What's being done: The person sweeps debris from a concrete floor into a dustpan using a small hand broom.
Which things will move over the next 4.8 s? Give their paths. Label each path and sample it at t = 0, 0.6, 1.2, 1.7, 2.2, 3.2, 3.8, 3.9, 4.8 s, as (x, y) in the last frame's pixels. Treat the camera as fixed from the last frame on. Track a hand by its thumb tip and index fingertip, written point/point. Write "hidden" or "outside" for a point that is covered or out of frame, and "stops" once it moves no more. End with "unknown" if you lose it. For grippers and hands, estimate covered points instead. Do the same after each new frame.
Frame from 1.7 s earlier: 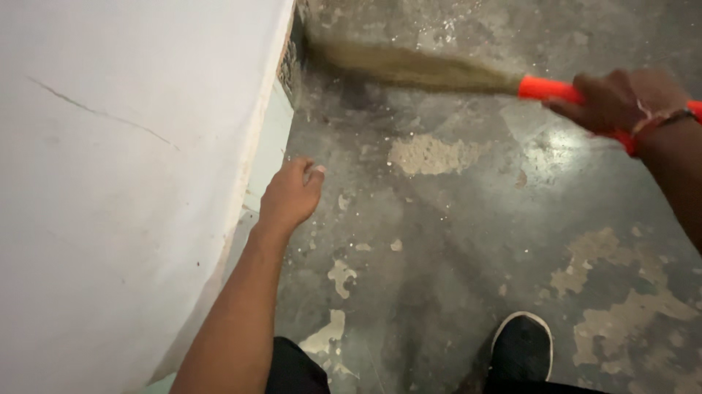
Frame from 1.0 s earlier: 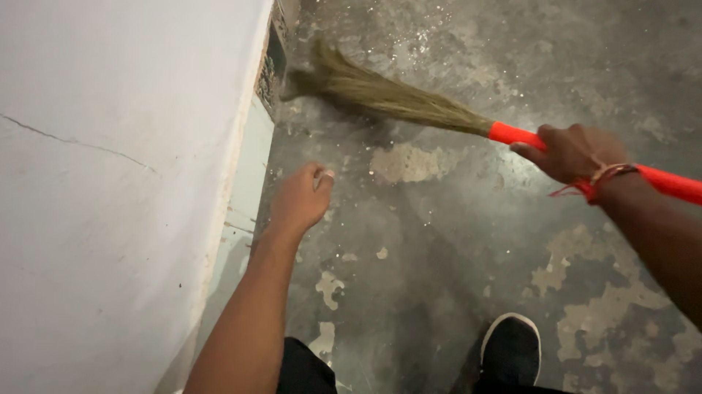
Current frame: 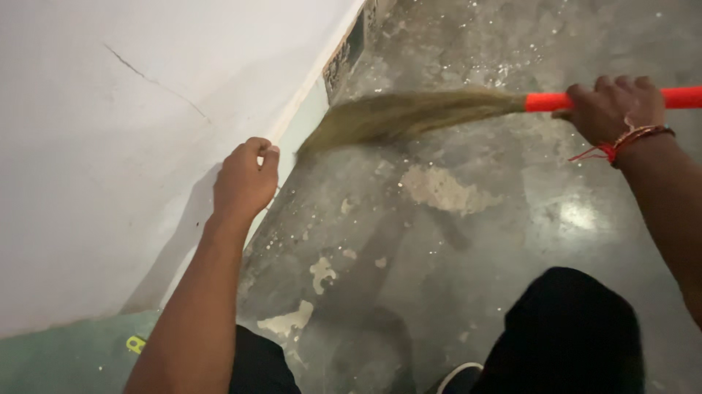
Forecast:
grass broom with orange handle: (534, 102) (537, 91) (500, 97) (621, 83) (523, 84) (630, 72) (549, 89) (573, 82) (469, 129)
left hand: (273, 151)/(268, 148) (320, 139)/(306, 132) (364, 129)/(347, 123) (418, 111)/(399, 106) (498, 54)/(465, 51) (424, 33)/(403, 42) (437, 28)/(417, 40) (444, 30)/(421, 43) (461, 50)/(439, 61)
right hand: (559, 118)/(584, 102) (576, 97)/(576, 71) (521, 102)/(532, 86) (654, 99)/(660, 76) (551, 94)/(556, 69) (663, 93)/(685, 69) (561, 105)/(581, 100) (580, 97)/(603, 94) (463, 148)/(461, 135)

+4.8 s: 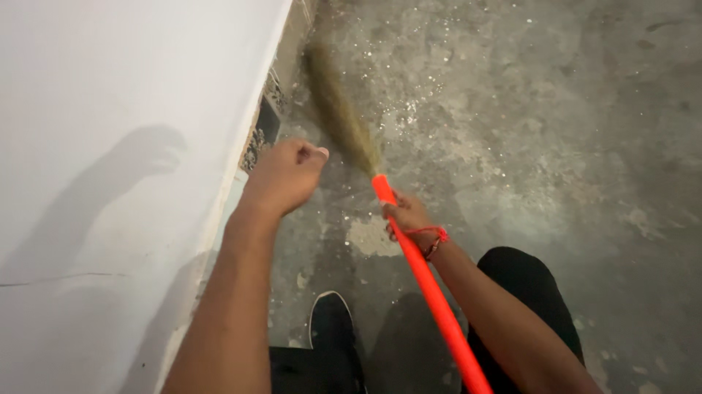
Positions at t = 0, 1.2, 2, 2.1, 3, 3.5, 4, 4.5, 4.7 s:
grass broom with orange handle: (382, 185) (491, 166) (547, 184) (566, 184) (565, 196) (612, 64) (485, 220) (562, 278) (608, 278)
left hand: (323, 153)/(313, 159) (407, 146)/(389, 147) (463, 154)/(446, 147) (462, 152)/(445, 147) (451, 149)/(433, 143) (427, 145)/(412, 140) (438, 156)/(420, 151) (475, 159)/(457, 151) (476, 162)/(460, 154)
right hand: (381, 205)/(377, 190) (466, 182)/(487, 165) (520, 194)/(533, 184) (533, 193)/(551, 184) (533, 198)/(537, 199) (607, 99)/(603, 92) (494, 236)/(507, 230) (562, 291)/(568, 306) (604, 288)/(596, 309)

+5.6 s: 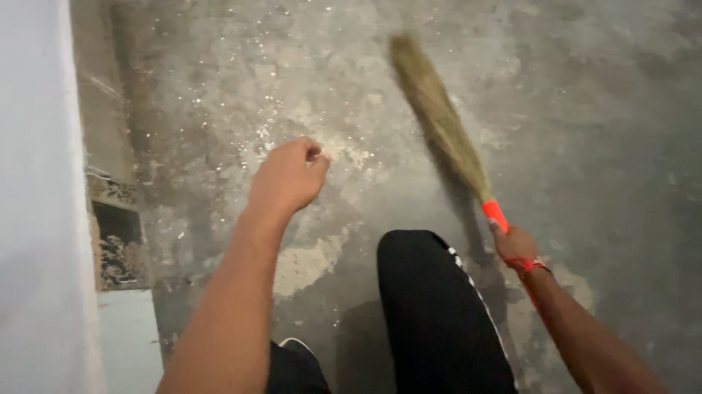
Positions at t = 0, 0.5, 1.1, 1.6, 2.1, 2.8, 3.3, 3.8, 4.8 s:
grass broom with orange handle: (493, 209) (420, 140) (280, 135) (294, 93) (266, 84) (297, 82) (275, 65) (279, 109) (263, 105)
left hand: (325, 158)/(316, 152) (285, 140)/(289, 126) (276, 159)/(273, 150) (246, 102)/(244, 90) (206, 112)/(203, 104) (190, 124)/(181, 115) (188, 125)/(177, 112) (193, 122)/(182, 112) (207, 121)/(198, 114)
right hand: (493, 222)/(502, 242) (416, 154)/(438, 175) (266, 164)/(310, 173) (296, 111)/(333, 113) (279, 86)/(294, 59) (308, 90)/(328, 71) (280, 74)/(310, 71) (283, 115)/(305, 115) (267, 117)/(279, 112)

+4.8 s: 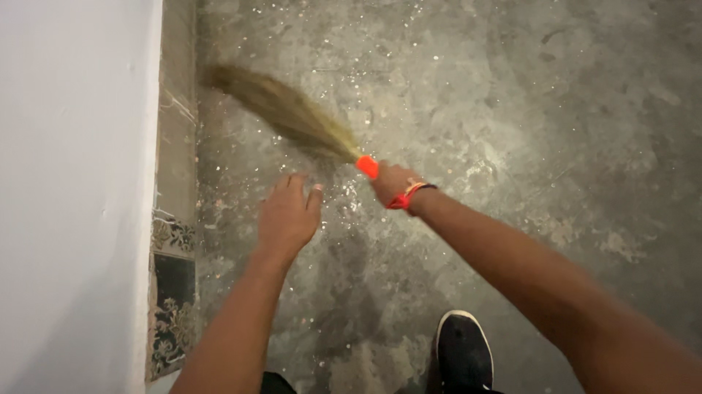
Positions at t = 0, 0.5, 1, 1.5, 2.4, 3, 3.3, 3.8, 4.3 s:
grass broom with orange handle: (366, 165) (468, 125) (390, 180) (539, 168) (489, 190) (516, 130) (387, 157) (388, 161) (453, 173)
left hand: (317, 189)/(305, 175) (338, 179)/(333, 163) (370, 166)/(362, 152) (392, 170)/(386, 160) (442, 178)/(437, 162) (400, 161)/(393, 143) (353, 156)/(343, 139) (302, 190)/(289, 175) (342, 192)/(325, 166)
right hand: (370, 181)/(381, 174) (463, 147)/(484, 148) (396, 196)/(411, 188) (525, 180)/(536, 190) (490, 211)/(503, 209) (506, 150)/(526, 151) (398, 179)/(406, 161) (423, 176)/(419, 166) (501, 173)/(498, 167)

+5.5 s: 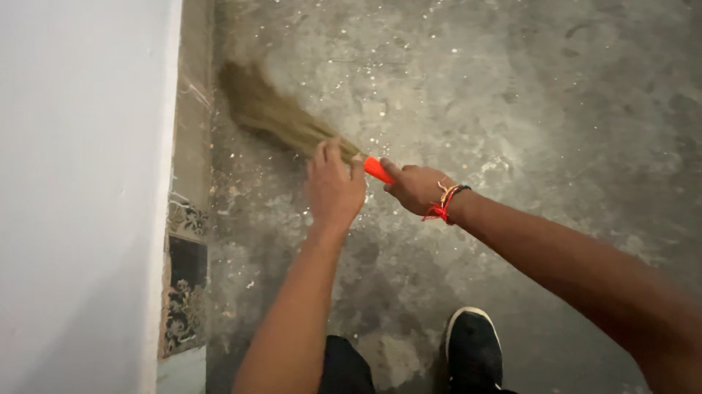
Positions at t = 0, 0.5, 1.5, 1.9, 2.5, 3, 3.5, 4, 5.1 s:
grass broom with orange handle: (373, 166) (413, 83) (414, 104) (376, 131) (410, 73) (400, 90) (366, 131) (472, 77) (525, 116)
left hand: (358, 160)/(338, 141) (312, 171)/(293, 152) (296, 112)/(264, 94) (271, 51)/(234, 32) (243, 56)/(212, 49) (284, 30)/(258, 26) (306, 24)/(285, 28) (340, 14)/(321, 9) (386, 27)/(368, 19)
right hand: (389, 188)/(387, 161) (414, 105)/(422, 84) (419, 123)/(421, 101) (395, 146)/(382, 118) (421, 88)/(419, 64) (409, 105)/(405, 83) (389, 157)/(371, 136) (468, 106)/(483, 80) (519, 142)/(535, 129)

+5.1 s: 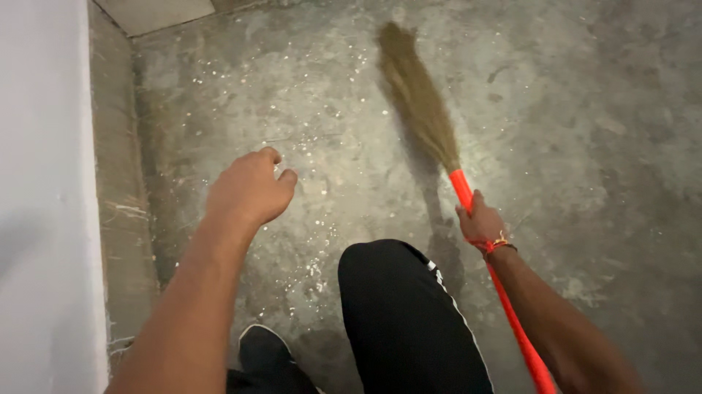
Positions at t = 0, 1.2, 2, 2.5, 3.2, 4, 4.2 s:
grass broom with orange handle: (458, 180) (484, 175) (345, 198) (367, 123) (313, 86) (303, 49) (317, 53)
left hand: (291, 174)/(274, 158) (320, 166)/(304, 150) (283, 126)/(274, 116) (254, 118)/(251, 108) (230, 95)/(223, 80) (233, 101)/(223, 88) (216, 96)/(204, 82)
right hand: (457, 207)/(470, 190) (477, 199)/(491, 208) (376, 210)/(367, 192) (368, 141)/(383, 147) (333, 105)/(339, 85) (324, 60)/(331, 42) (340, 57)/(354, 39)

